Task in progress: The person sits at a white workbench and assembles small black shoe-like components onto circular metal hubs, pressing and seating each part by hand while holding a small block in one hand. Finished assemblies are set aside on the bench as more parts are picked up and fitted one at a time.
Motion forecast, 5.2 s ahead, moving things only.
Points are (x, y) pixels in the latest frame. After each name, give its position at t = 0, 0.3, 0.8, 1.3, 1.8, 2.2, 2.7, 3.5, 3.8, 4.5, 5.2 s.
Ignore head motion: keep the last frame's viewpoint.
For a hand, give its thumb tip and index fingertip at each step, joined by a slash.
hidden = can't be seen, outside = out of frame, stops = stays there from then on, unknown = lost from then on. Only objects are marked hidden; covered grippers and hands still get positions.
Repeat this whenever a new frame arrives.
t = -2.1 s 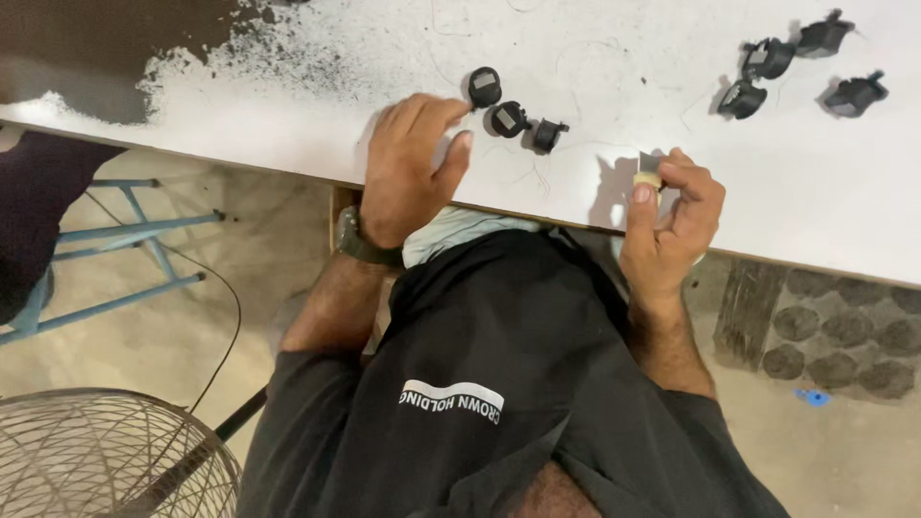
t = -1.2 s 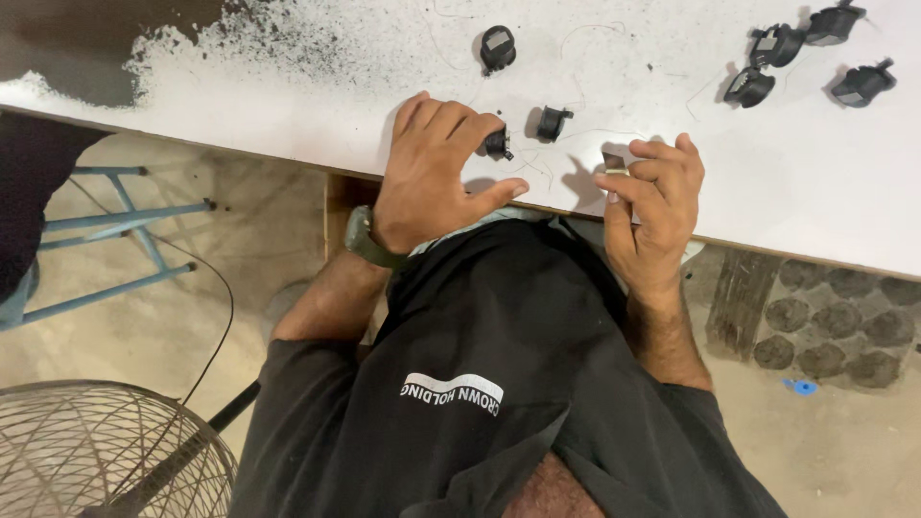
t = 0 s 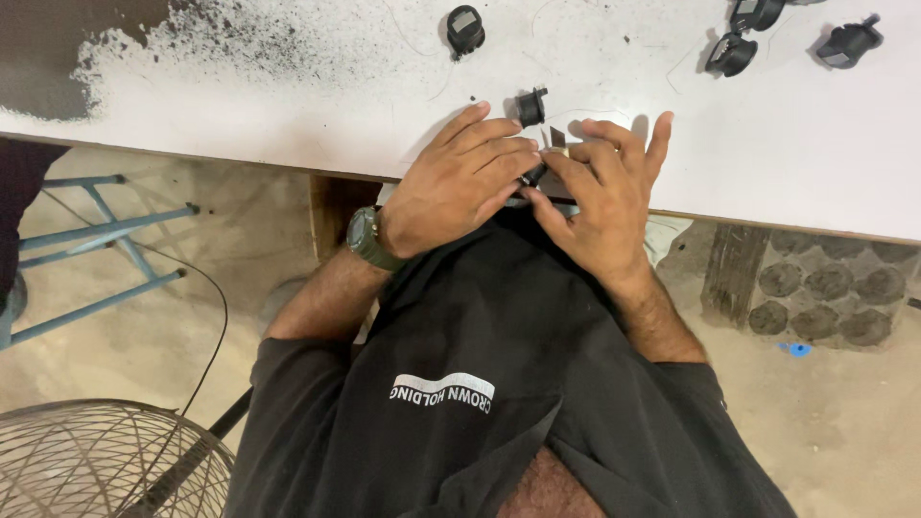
small blade with taped handle: (558, 144) (583, 192) (624, 244) (600, 309) (594, 333) (572, 348) (577, 352) (599, 273) (597, 264) (584, 253) (587, 246)
small black coil bobbin: (532, 171) (559, 214) (586, 235) (592, 279) (590, 307) (574, 322) (570, 332) (577, 314) (578, 303) (570, 297) (570, 293)
left hand: (513, 188)/(535, 155) (531, 225)/(545, 206) (559, 246)/(561, 239) (569, 290)/(572, 287) (568, 309)/(570, 307) (551, 320)/(547, 320) (551, 326)/(548, 323) (555, 300)/(559, 295) (539, 298)/(542, 298) (536, 281)/(537, 281) (538, 276)/(536, 271)
right hand: (531, 192)/(546, 157) (550, 224)/(573, 206) (596, 253)/(611, 249) (589, 295)/(600, 297) (584, 316)/(594, 322) (570, 336)/(579, 353) (573, 329)/(573, 344) (565, 302)/(581, 283) (562, 294)/(582, 276) (550, 288)/(569, 267) (551, 281)/(572, 262)

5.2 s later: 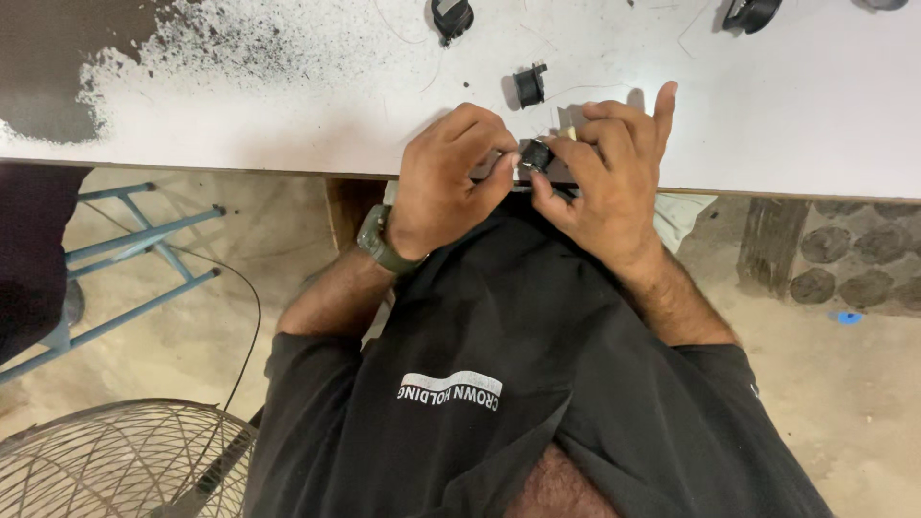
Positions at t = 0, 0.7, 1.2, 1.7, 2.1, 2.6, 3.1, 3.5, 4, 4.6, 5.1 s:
small blade with taped handle: (568, 128) (548, 201) (578, 182) (613, 108) (542, 70) (568, 81) (566, 155) (552, 163) (548, 164) (550, 177) (543, 169)
small black coil bobbin: (535, 155) (521, 158) (549, 136) outside stops
small black coil bobbin: (528, 86) (528, 86) (528, 86) (501, 105) (512, 109) (532, 110) (533, 117) (531, 115) (528, 116) (522, 112) (520, 112)
left hand: (512, 158)/(507, 149) (509, 178)/(497, 174) (521, 162)/(502, 148) (494, 128)/(507, 82) (497, 131)/(517, 89) (501, 156)/(499, 143) (524, 153)/(517, 132) (508, 136)/(504, 127) (513, 143)/(507, 141) (500, 136)/(497, 137) (498, 134)/(496, 142)
right hand: (534, 175)/(553, 147) (540, 190)/(546, 187) (574, 164)/(577, 156) (612, 138)/(595, 124) (519, 139)/(525, 89) (537, 135)/(551, 103) (561, 163)/(576, 152) (542, 155)/(548, 143) (542, 153)/(543, 144) (539, 157)/(541, 155) (534, 147)/(525, 149)

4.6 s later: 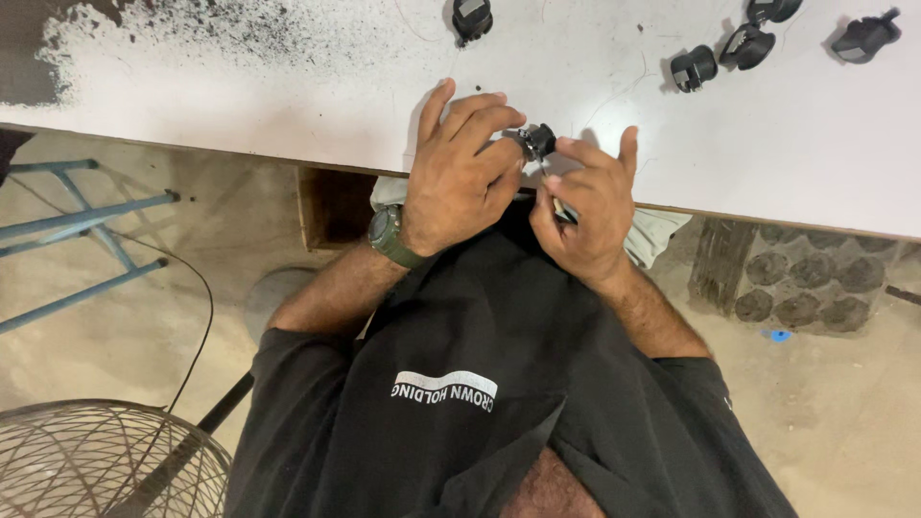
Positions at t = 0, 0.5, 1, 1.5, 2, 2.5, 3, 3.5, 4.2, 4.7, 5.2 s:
small blade with taped handle: (557, 203) (549, 194) (584, 106) (575, 119) (569, 122) (569, 116) (550, 191) (630, 105) (563, 93) (583, 84) (558, 166)
small black coil bobbin: (538, 141) (536, 140) (541, 135) (551, 142) (546, 146) (541, 144) (536, 140) (647, 16) stops
small black coil bobbin: (472, 17) (472, 17) (472, 17) (472, 17) (472, 17) (472, 17) (472, 17) (472, 17) (531, 117) (539, 112) (540, 115)
left hand: (513, 160)/(511, 161) (511, 158)/(508, 165) (520, 154)/(509, 121) (517, 155)/(515, 139) (521, 170)/(521, 162) (508, 156)/(503, 148) (514, 157)/(508, 144) (501, 62)/(472, 26) (503, 112)/(534, 71) (514, 136)/(517, 117) (517, 138)/(519, 127)
right hand: (546, 182)/(552, 182) (540, 172)/(536, 175) (547, 159)/(567, 124) (540, 159)/(562, 134) (539, 169)/(557, 141) (537, 170)/(555, 135) (544, 178)/(550, 174) (621, 127)/(633, 115) (524, 137)/(546, 105) (535, 140)/(566, 106) (546, 153)/(553, 145)

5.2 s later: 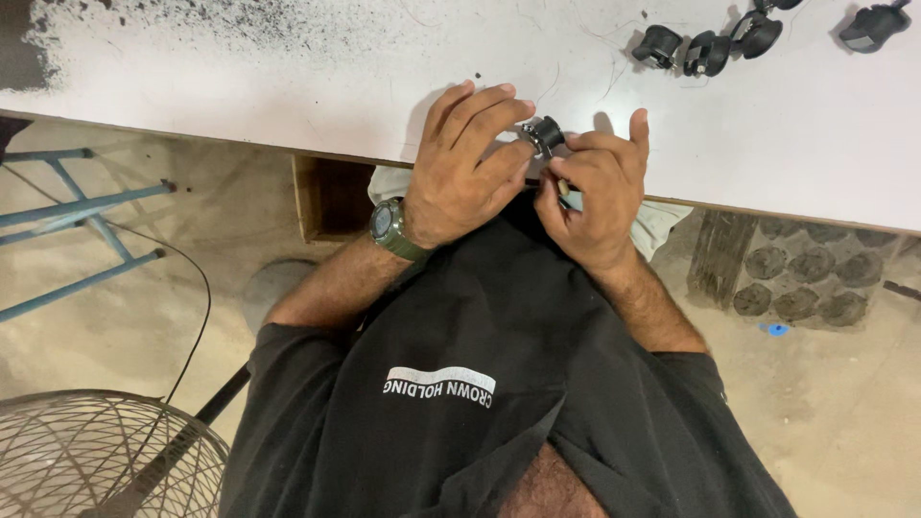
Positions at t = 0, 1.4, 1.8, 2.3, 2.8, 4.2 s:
small blade with taped handle: (561, 186) (552, 188) (576, 149) (567, 115) (568, 115) (552, 194)
left hand: (521, 158)/(524, 149) (519, 148)/(517, 142) (514, 145)/(518, 113) (516, 148)/(521, 135) (525, 160)/(529, 148) (521, 159)/(512, 151)
right hand: (549, 171)/(557, 165) (546, 160)/(543, 168) (566, 158)/(560, 150) (539, 161)/(552, 128) (541, 162)/(553, 130) (544, 174)/(549, 176)

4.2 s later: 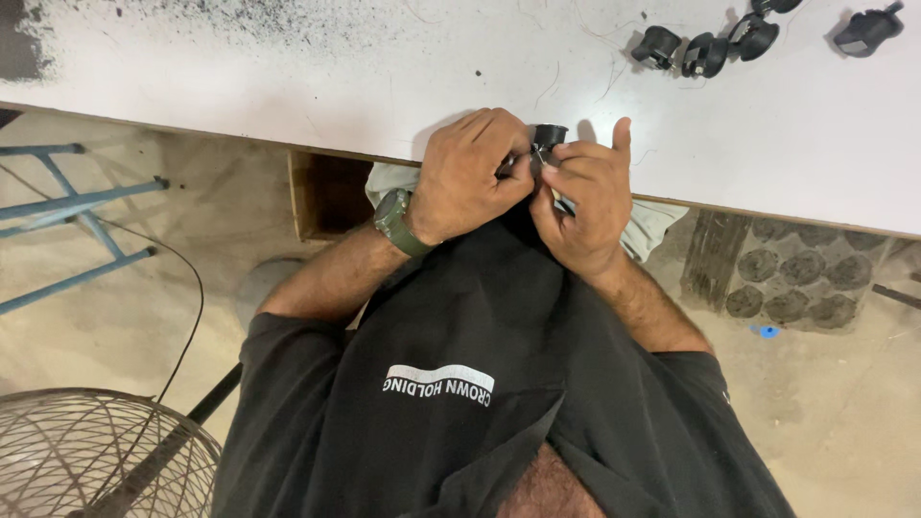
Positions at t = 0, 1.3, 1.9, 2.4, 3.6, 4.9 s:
small blade with taped handle: (554, 193) (893, 110) (466, 106) (578, 45) (357, 236) (605, 99)
black stator with metal hub: hidden hidden outside hidden outside (567, 66)
left hand: (524, 158)/(516, 150) outside outside unknown
right hand: (545, 173)/(551, 175) (876, 126)/(882, 113) (482, 114)/(485, 97) (583, 60)/(588, 56) (360, 238)/(362, 218) (593, 100)/(613, 87)

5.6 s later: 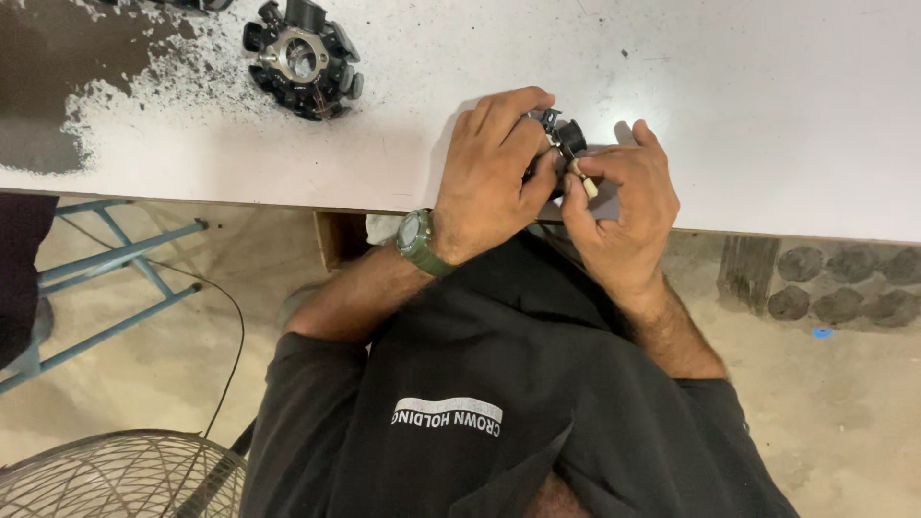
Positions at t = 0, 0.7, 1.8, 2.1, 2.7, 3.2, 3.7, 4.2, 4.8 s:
small blade with taped handle: (584, 177) (582, 180) (586, 172) (590, 167) (564, 184) (554, 178) (759, 138) (671, 154) (571, 180)
black stator with metal hub: (541, 152) (540, 157) (537, 160) (541, 164) (540, 171) (539, 177) (733, 84) (841, 34) (841, 34)
black stator with metal hub: (302, 60) (302, 60) (302, 60) (302, 60) (302, 60) (302, 60) (298, 62) (485, 138) (515, 162)
left hand: (546, 159)/(538, 149) (544, 157)/(538, 141) (514, 145)/(524, 130) (529, 160)/(540, 142) (516, 161)/(518, 145) (514, 174)/(514, 160) (369, 85)/outside (495, 186)/(521, 75) (526, 174)/(521, 146)
right hand: (573, 175)/(587, 166) (578, 177)/(583, 170) (571, 163)/(584, 154) (575, 163)/(586, 155) (554, 175)/(565, 169) (549, 179)/(553, 175) (737, 145)/(764, 141) (664, 167)/(688, 162) (569, 183)/(589, 176)

